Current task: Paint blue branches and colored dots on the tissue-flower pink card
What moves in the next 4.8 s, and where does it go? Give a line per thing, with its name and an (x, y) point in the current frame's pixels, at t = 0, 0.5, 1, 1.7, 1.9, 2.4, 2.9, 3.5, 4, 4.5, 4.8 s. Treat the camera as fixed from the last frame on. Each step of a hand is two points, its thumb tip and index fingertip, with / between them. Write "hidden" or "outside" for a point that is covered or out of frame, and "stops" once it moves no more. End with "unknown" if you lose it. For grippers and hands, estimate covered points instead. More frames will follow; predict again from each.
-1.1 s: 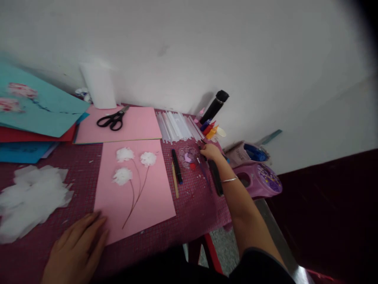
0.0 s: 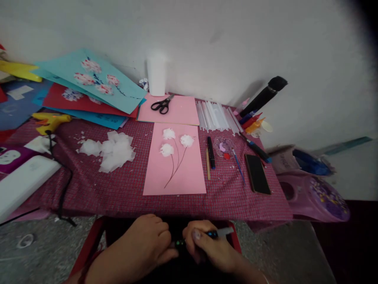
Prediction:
slim black dual-tip pen: (198, 238) (227, 235) (189, 196) (182, 201) (183, 201) (184, 200) (176, 211) (182, 233) (192, 195) (188, 194) (188, 197)
left hand: (176, 252)/(164, 249) (167, 243)/(155, 253) (148, 207)/(148, 212) (160, 217)/(155, 224) (160, 215)/(155, 222) (167, 211)/(161, 221) (157, 200)/(167, 195) (165, 236)/(152, 241) (143, 205)/(145, 205) stops
right hand: (192, 231)/(191, 258) (223, 217)/(221, 241) (180, 196)/(178, 196) (183, 193)/(178, 201) (182, 196)/(177, 201) (181, 196)/(176, 203) (178, 215)/(191, 226) (182, 220)/(180, 239) (184, 194)/(184, 190) (183, 191)/(182, 192) (183, 194)/(183, 197)

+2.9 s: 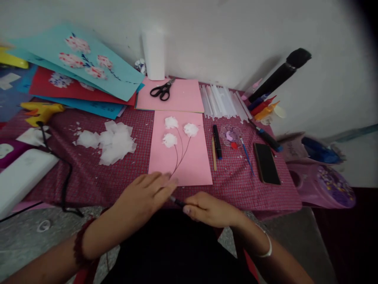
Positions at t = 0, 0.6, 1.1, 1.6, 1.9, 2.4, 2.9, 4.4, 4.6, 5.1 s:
slim black dual-tip pen: (182, 204) (188, 226) (197, 187) (193, 186) (193, 189) (189, 192) (189, 189) (199, 190) (197, 188) (195, 185)
left hand: (161, 193)/(171, 188) (171, 229)/(158, 233) (147, 198)/(149, 198) stops
right hand: (183, 209)/(198, 220) (188, 214)/(187, 233) (190, 186)/(189, 182) (188, 184)/(187, 184) (188, 186)/(188, 189) (183, 191)/(182, 192) (185, 188)/(183, 189) (194, 186)/(192, 192) (192, 185)/(191, 189) (190, 182)/(189, 182)

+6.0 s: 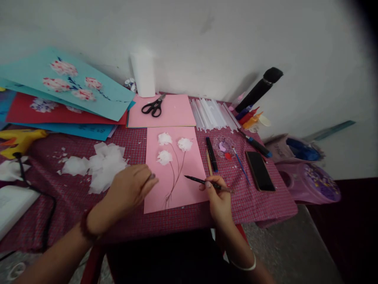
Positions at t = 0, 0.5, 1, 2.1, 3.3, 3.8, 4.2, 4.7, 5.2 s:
slim black dual-tip pen: (207, 183) (202, 174) (193, 177) (200, 176) (195, 178) (197, 185) (191, 194) (190, 193) (197, 187)
translucent grey pen cap: (152, 177) (152, 154) (156, 158) (166, 170) (170, 175) (148, 147) (151, 149) (151, 150) (160, 160)
left hand: (156, 180)/(145, 189) (156, 154)/(154, 167) (158, 158)/(153, 170) (165, 170)/(168, 169) (170, 176)/(173, 174) (150, 148)/(150, 152) (153, 150)/(153, 153) (154, 150)/(153, 154) (161, 163)/(164, 161)
right hand: (207, 183)/(207, 183) (204, 171)/(201, 172) (192, 176)/(191, 178) (200, 176)/(199, 178) (196, 179)/(194, 180) (198, 187)/(192, 181) (193, 196)/(186, 194) (194, 195)/(185, 191) (198, 190)/(195, 186)

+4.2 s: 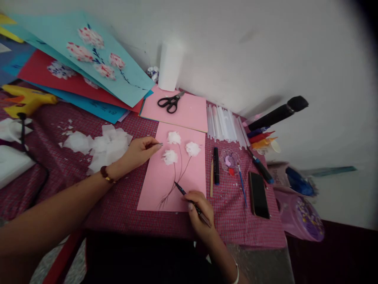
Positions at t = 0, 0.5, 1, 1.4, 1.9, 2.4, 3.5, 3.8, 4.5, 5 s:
slim black dual-tip pen: (193, 204) (192, 203) (199, 198) (201, 199) (196, 198) (197, 196) (192, 118) stops
translucent grey pen cap: (159, 144) (159, 145) (166, 159) (171, 176) (172, 181) hidden hidden hidden hidden hidden
blue paint bottle: (255, 133) (255, 133) (255, 133) (255, 133) (255, 133) (255, 133) (258, 130) (255, 132) (253, 152) (213, 224)
left hand: (161, 146)/(159, 148) (162, 146)/(159, 150) (166, 161)/(169, 160) (170, 176)/(174, 178) (171, 181)/(175, 183) (172, 190)/(179, 189) unknown
right hand: (191, 204)/(184, 200) (192, 203)/(184, 197) (197, 199)/(195, 195) (200, 199)/(198, 197) (196, 199)/(195, 196) (199, 191)/(194, 194) (265, 127)/(263, 120) (260, 126)/(263, 125) (272, 146)/(270, 147) (219, 235)/(222, 230)

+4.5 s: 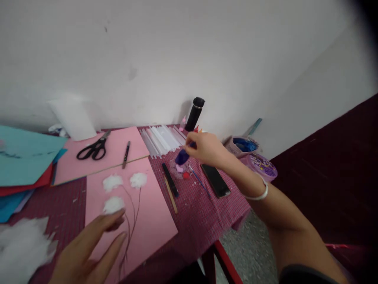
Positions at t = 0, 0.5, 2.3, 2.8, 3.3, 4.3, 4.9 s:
blue paint bottle: (182, 156) (191, 248) hidden (174, 249) (174, 251) (175, 252) (194, 242)
thin blue paintbrush: (197, 177) (197, 177) (190, 159) (194, 170) (209, 181) (192, 202) (195, 203)
clear plastic paint palette: (181, 169) (181, 169) (180, 167) (185, 171) (188, 174) stops
right hand: (185, 147)/(187, 147) (183, 255)/(185, 248) (190, 164)/(190, 163) (194, 177)/(194, 179) (211, 189)/(205, 189) (201, 206)/(200, 208) (190, 241)/(196, 236)

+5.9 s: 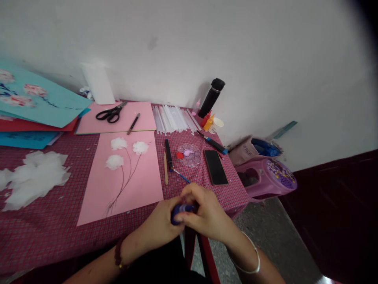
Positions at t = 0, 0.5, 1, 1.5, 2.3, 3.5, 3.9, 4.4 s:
blue paint bottle: (177, 214) (178, 211) (179, 208) (172, 166) (184, 147) stops
clear paint bottle cap: hidden hidden (191, 201) (238, 146) stops
left hand: (187, 219)/(193, 212) (186, 217)/(188, 213) (192, 215)/(190, 210) (172, 166)/(175, 164) (188, 149)/(183, 145) (192, 146)/(187, 143) stops
right hand: (176, 216)/(181, 201) (179, 211)/(185, 206) (187, 209)/(184, 205) (241, 148)/(241, 145) (239, 146)/(238, 146) stops

